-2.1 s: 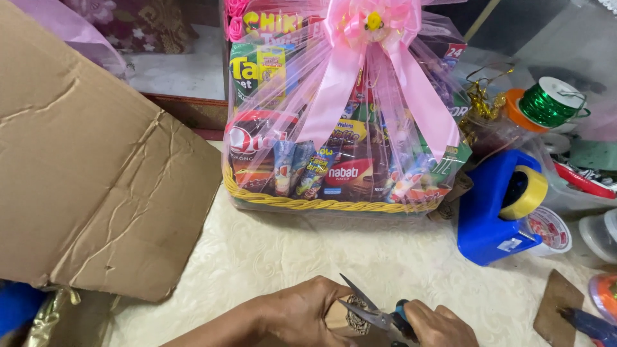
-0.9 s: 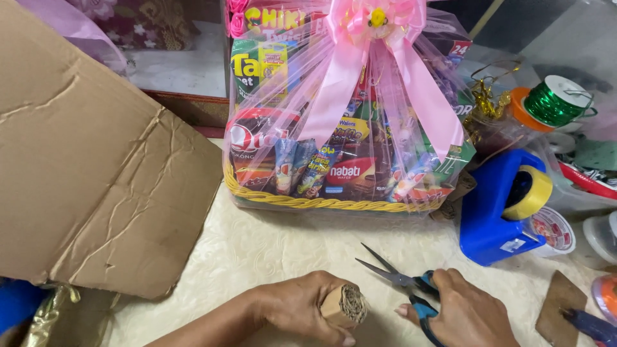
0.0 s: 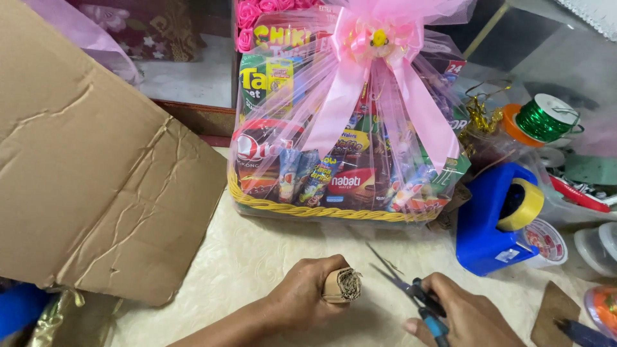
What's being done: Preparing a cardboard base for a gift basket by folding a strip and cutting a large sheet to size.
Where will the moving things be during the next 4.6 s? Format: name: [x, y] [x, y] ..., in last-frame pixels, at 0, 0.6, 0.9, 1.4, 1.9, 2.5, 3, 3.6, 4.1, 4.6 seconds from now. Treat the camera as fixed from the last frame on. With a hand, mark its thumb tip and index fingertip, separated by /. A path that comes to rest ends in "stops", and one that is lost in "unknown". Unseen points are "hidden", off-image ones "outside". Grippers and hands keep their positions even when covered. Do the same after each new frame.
blue and black scissors: [414, 293] [382, 298] [389, 310] [395, 285] [377, 268] [390, 274] stops
small rolled cardboard strip: [342, 285] [347, 297] [350, 307] [356, 316] [348, 295] [350, 286] [360, 302] [362, 278] [368, 316] [398, 284]
left hand: [345, 299]/[341, 293] [361, 319]/[361, 303] [357, 321]/[380, 317] [371, 336]/[371, 317] [361, 311]/[371, 279] [352, 304]/[351, 290] [362, 315]/[363, 246] [368, 294]/[354, 261] [365, 337]/[365, 316] [401, 304]/[396, 271]
right hand: [402, 322]/[424, 299] [366, 328]/[405, 309] [386, 320]/[403, 328] [386, 306]/[424, 296] [377, 295]/[400, 264] [345, 301]/[336, 271] [357, 303]/[349, 289] [376, 295]/[368, 271] [378, 326]/[372, 306] [521, 222]/[510, 232]

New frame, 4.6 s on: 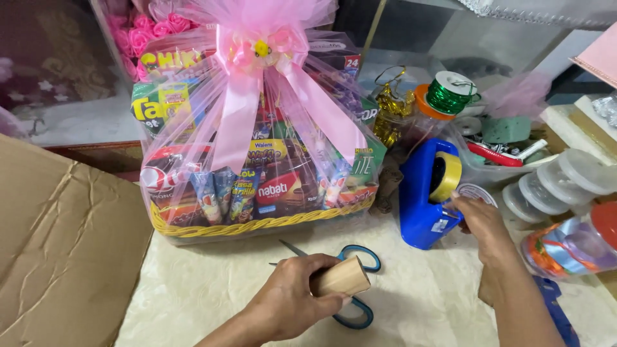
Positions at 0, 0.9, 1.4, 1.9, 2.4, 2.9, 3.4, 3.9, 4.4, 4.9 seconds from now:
small rolled cardboard strip: [342, 280] [331, 276] [329, 275] [330, 272] [329, 270] [326, 265] [324, 263] [326, 263] [342, 277] [345, 291]
strip of clear tape: hidden [455, 213] [448, 215] [447, 216] [427, 239] [352, 280] [338, 268] [339, 266] [347, 270] [349, 278]
left hand: [345, 299]/[341, 267] [334, 295]/[333, 267] [331, 292]/[331, 267] [332, 291]/[330, 264] [332, 288]/[330, 265] [326, 280]/[328, 261] [329, 275]/[322, 258] [333, 278]/[321, 256] [345, 290]/[354, 287] [344, 290]/[355, 294]
right hand: [452, 194]/[446, 204] [456, 225]/[455, 228] [443, 225]/[442, 229] [445, 224]/[447, 247] [420, 250]/[431, 266] [352, 278]/[375, 291] [344, 270]/[360, 282] [344, 266]/[360, 277] [363, 284]/[362, 273] [379, 293]/[349, 257]

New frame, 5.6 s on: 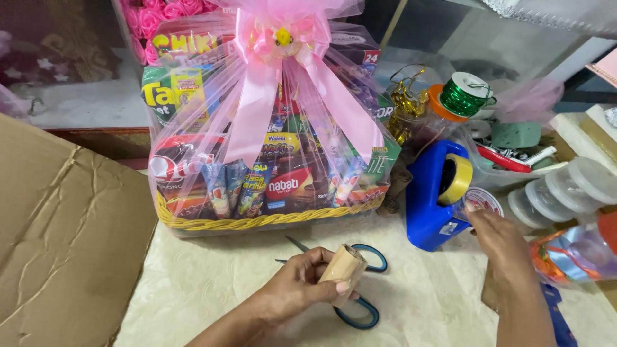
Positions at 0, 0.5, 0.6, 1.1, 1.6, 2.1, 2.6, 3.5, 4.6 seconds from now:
small rolled cardboard strip: [343, 273] [341, 272] [342, 272] [342, 274] [342, 275] [341, 272] [334, 256] [336, 247] [330, 242]
strip of clear tape: hidden hidden hidden [460, 220] [455, 221] [456, 219] [437, 239] [337, 267] [337, 256]
left hand: [346, 284]/[348, 266] [345, 283]/[349, 265] [345, 283]/[349, 265] [346, 285]/[347, 269] [347, 285]/[349, 267] [345, 282]/[347, 264] [333, 258]/[337, 235] [332, 260]/[333, 225] [327, 250]/[328, 220]
right hand: [471, 204]/[464, 214] [463, 201]/[461, 204] [467, 203]/[464, 207] [464, 224]/[458, 230] [453, 226]/[451, 233] [454, 226]/[461, 257] [432, 247]/[437, 266] [341, 270]/[363, 283] [340, 264]/[353, 279]

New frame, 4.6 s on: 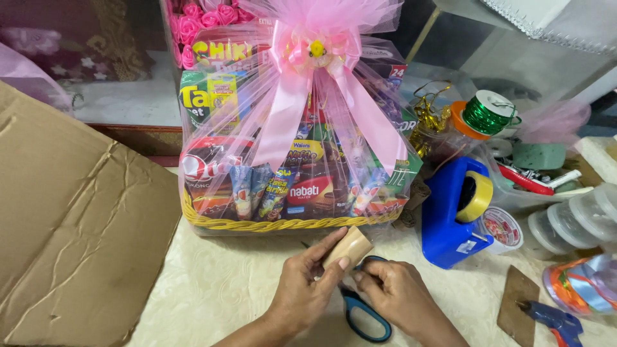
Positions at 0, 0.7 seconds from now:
right hand: [356, 275]/[369, 291] [355, 271]/[356, 279]

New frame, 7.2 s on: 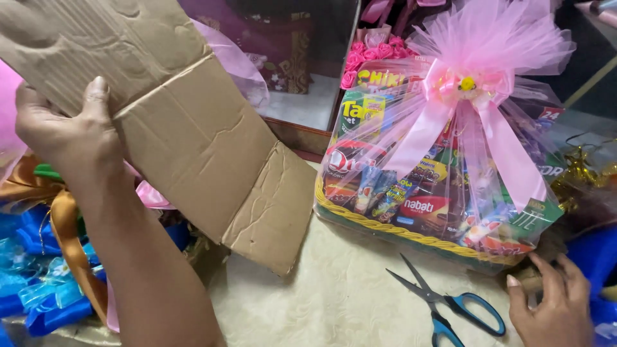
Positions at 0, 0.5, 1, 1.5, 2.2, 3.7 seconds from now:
blue and black scissors: [437, 300] [437, 300] [437, 300] [437, 300] [437, 300] [431, 323]
large creased cardboard sheet: [164, 101] [196, 127] [242, 164] [307, 169] [325, 202] [351, 192]
right hand: [513, 282]/[535, 256] [519, 281]/[539, 257] [532, 336]/[431, 289] [487, 266]/[511, 224] [462, 324]/[466, 304] outside/[406, 339]

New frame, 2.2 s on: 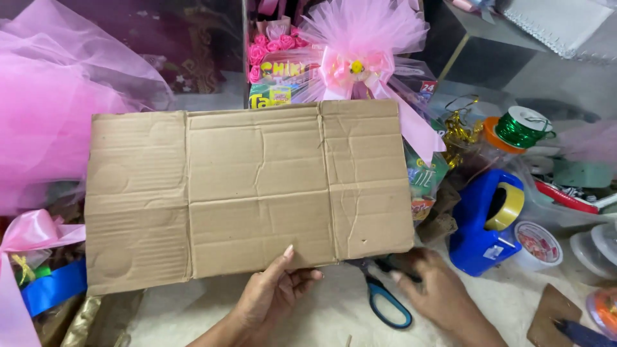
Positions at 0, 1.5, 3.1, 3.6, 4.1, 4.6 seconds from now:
blue and black scissors: [374, 276] [359, 277] [379, 267] [389, 267] [391, 266] [384, 266]
large creased cardboard sheet: [253, 193] [276, 177] [253, 189] [263, 204] [270, 210] [254, 203]
left hand: [292, 249]/[313, 255] [321, 247]/[334, 252] [330, 247]/[338, 249] [339, 271]/[340, 279] [340, 288]/[341, 286] [330, 274]/[310, 262]
right hand: [395, 274]/[396, 256] [362, 307]/[350, 301] [363, 302]/[368, 299] [370, 293]/[381, 317] [380, 287]/[372, 310] [394, 292]/[368, 298]

